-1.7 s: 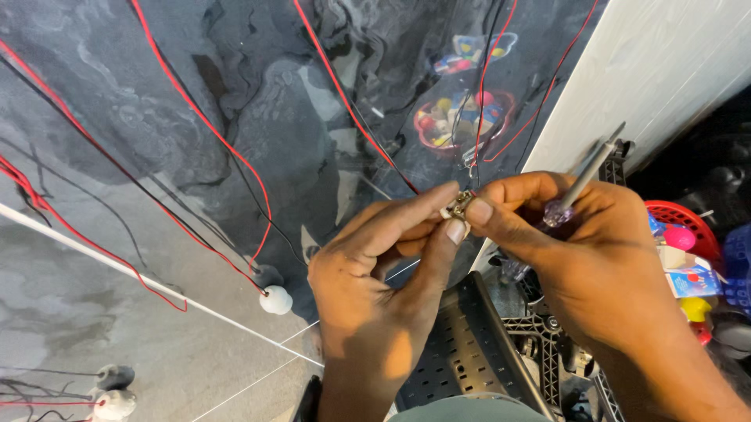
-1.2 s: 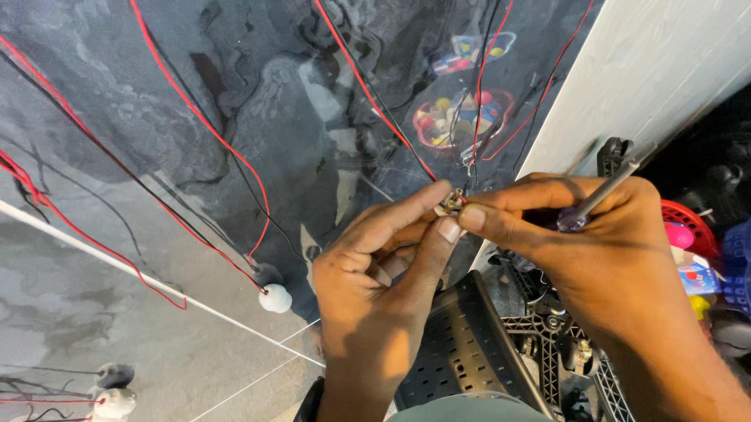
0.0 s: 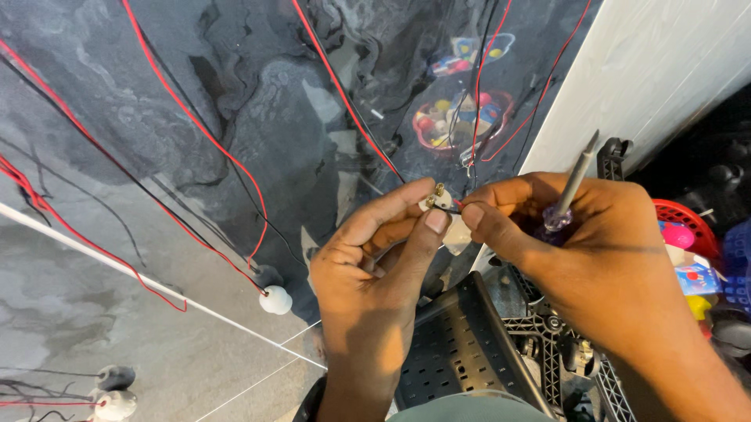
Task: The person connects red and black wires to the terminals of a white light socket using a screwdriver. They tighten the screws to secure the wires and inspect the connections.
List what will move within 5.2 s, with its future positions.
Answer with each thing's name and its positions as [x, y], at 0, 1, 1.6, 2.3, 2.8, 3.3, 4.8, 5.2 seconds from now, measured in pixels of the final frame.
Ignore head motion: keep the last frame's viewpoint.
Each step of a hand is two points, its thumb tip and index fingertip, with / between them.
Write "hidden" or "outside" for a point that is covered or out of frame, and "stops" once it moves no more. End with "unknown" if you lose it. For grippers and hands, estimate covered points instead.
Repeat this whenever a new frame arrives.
white socket cap: [458, 234] [455, 236] [455, 235] [443, 240] [445, 244] [435, 244] hidden hidden
red and black wire pair: [354, 117] [346, 119] [348, 118] [360, 115] [341, 115] [338, 112] [359, 113] [353, 113]
left hand: [439, 221]/[426, 185] [427, 222]/[424, 195] [438, 227]/[429, 196] [429, 220]/[422, 190] [433, 221]/[428, 185] [411, 214]/[413, 180] [411, 221]/[426, 185] [417, 219]/[422, 180]
right hand: [480, 221]/[477, 214] [466, 217]/[471, 214] [472, 216]/[472, 211] [457, 225]/[458, 207] [464, 222]/[477, 211] [457, 223]/[460, 208] [465, 215]/[464, 199] [460, 214]/[459, 202]

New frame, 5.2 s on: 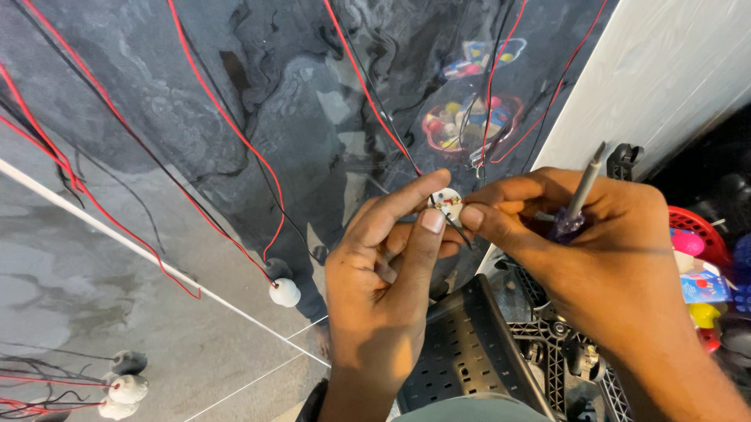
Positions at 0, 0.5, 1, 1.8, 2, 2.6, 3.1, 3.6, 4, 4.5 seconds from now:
screwdriver with clear purple handle: [570, 218] [566, 225] [565, 233] [564, 224] [559, 227] [538, 225] [529, 227] [525, 231] [526, 234] [518, 237]
white socket disc with brass terminals: [446, 204] [440, 200] [448, 205] [445, 192] [441, 189] [436, 184] [442, 180] [447, 180] [448, 184] [444, 189]
red and black wire pair: [375, 110] [374, 113] [397, 115] [373, 99] [358, 101] [375, 89] [365, 88] [364, 87] [359, 92] [360, 98]
left hand: [435, 216]/[441, 179] [434, 218]/[427, 172] [443, 224]/[439, 187] [452, 210]/[437, 171] [455, 210]/[430, 168] [449, 198]/[431, 160] [447, 196]/[433, 150] [451, 196]/[438, 148] [446, 200]/[442, 154] [450, 205]/[439, 162]
right hand: [477, 214]/[476, 202] [478, 219]/[473, 200] [472, 234]/[480, 213] [473, 223]/[472, 198] [482, 220]/[465, 203] [527, 195]/[491, 186] [513, 231]/[496, 204] [514, 234]/[493, 207] [500, 248]/[493, 210] [498, 243]/[487, 215]

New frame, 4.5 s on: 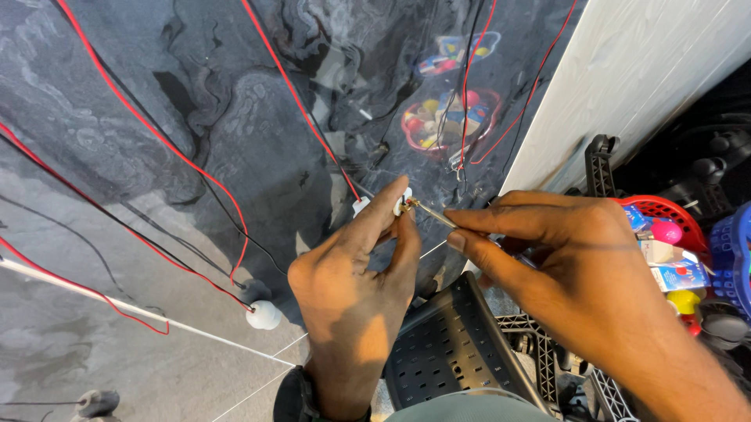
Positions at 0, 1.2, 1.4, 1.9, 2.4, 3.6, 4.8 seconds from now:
screwdriver with clear purple handle: [483, 243] [470, 252] [465, 256] [461, 260] [459, 268] [460, 260] [465, 259]
white socket disc with brass terminals: [402, 202] [404, 204] [405, 211] [405, 214] stops
left hand: [411, 217]/[394, 174] [406, 219]/[392, 187] [407, 227]/[393, 192] stops
right hand: [464, 250]/[452, 222] [449, 266]/[459, 252] [447, 256]/[446, 259] [442, 252]/[437, 257] [438, 244]/[442, 285] [433, 252]/[416, 256] [448, 254]/[433, 237]

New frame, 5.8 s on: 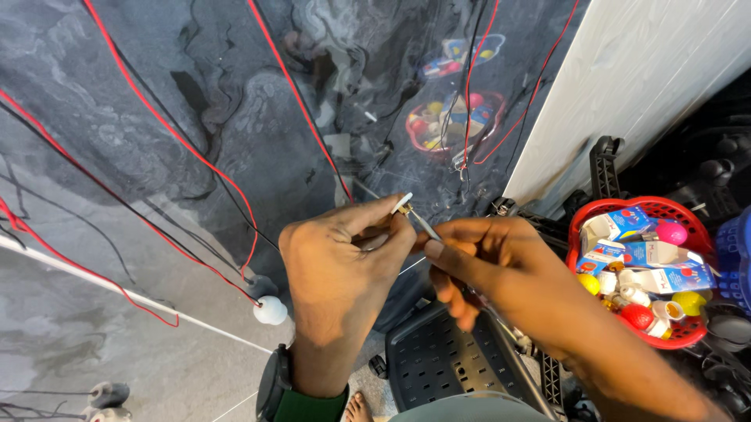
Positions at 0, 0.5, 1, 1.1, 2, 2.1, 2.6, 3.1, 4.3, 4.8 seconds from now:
screwdriver with clear purple handle: [464, 279] [474, 273] [465, 247] [467, 243] [465, 232] [464, 230] [457, 237] [459, 233] [483, 242] [476, 251]
white socket disc with brass terminals: [402, 204] [407, 202] [397, 191] [393, 190] [385, 187] [386, 185] [383, 195] [396, 187] [430, 187] [427, 191]
red and black wire pair: [307, 115] [308, 106] [300, 105] [300, 106] [288, 106] [285, 108] [289, 114] [287, 99] [297, 75] [299, 78]
left hand: [399, 217]/[397, 189] [406, 214]/[401, 187] [399, 203]/[395, 184] [397, 203]/[392, 182] [386, 202]/[374, 177] [389, 201]/[374, 175] [388, 215]/[369, 180] [396, 206]/[381, 176] [424, 199]/[421, 169] [425, 205]/[419, 173]
right hand: [425, 245]/[422, 275] [430, 232]/[442, 276] [445, 246]/[418, 208] [443, 249]/[423, 211] [433, 234]/[421, 198] [436, 234]/[427, 199] [421, 244]/[417, 229] [423, 229]/[415, 232] [449, 227]/[440, 252] [445, 241]/[448, 241]

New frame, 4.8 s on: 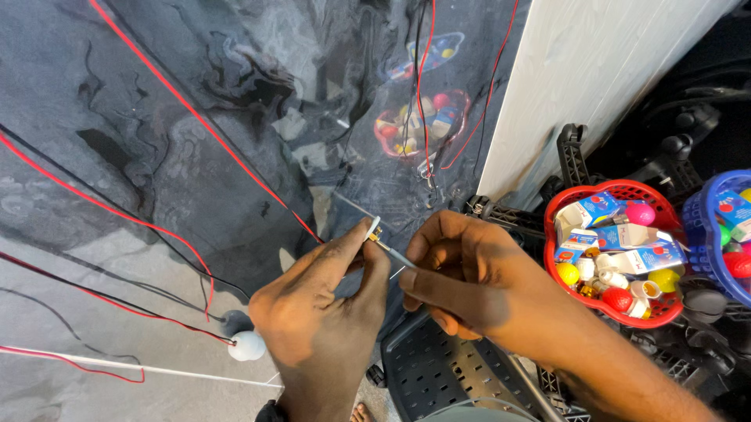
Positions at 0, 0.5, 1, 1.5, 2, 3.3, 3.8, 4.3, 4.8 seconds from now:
screwdriver with clear purple handle: [434, 281] [430, 274] [431, 290] [437, 287] [431, 275] [442, 250] [438, 260] [435, 235] [445, 244]
white socket disc with brass terminals: [373, 229] [364, 226] [374, 223] [374, 219] [366, 215] [368, 199] [369, 205] [361, 196] [371, 199]
red and black wire pair: [214, 134] [208, 133] [208, 123] [206, 114] [198, 112] [186, 96] [190, 101] [194, 98] [203, 105]
left hand: [374, 242]/[361, 212] [359, 236]/[349, 211] [372, 239]/[362, 211] [375, 230]/[363, 204] [364, 226]/[354, 201] [367, 209]/[355, 184] [366, 214]/[353, 185] [356, 206]/[346, 179] [370, 211]/[360, 182]
right hand: [400, 276]/[406, 272] [401, 271]/[400, 259] [414, 262]/[410, 272] [413, 275]/[402, 254] [402, 264]/[393, 250] [415, 258]/[406, 231] [425, 283]/[399, 245] [430, 255]/[421, 216] [440, 258]/[414, 241]

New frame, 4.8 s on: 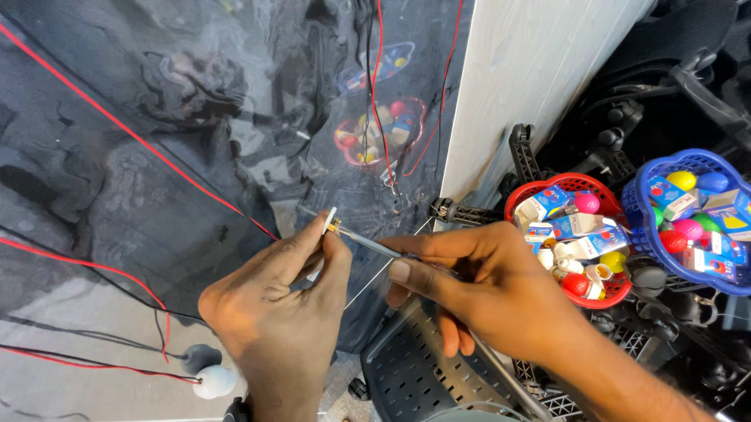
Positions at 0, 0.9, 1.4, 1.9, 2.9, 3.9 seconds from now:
screwdriver with clear purple handle: [408, 259] [412, 261] [412, 263] [409, 263] [402, 275] [396, 266]
white socket disc with brass terminals: [330, 222] [336, 216] [341, 213] [339, 215] [328, 223] [296, 237]
red and black wire pair: [138, 140] [159, 147] [157, 144] [157, 146] [145, 144] [167, 144]
left hand: [330, 233]/[317, 205] [333, 225]/[322, 201] [338, 223]/[326, 197] [337, 226]/[324, 201] [328, 234]/[311, 211] [312, 250]/[294, 230]
right hand: [404, 274]/[379, 258] [397, 270]/[385, 244] [399, 263]/[374, 245] [397, 277]/[369, 222] [387, 277]/[380, 280] [373, 261]/[340, 253]

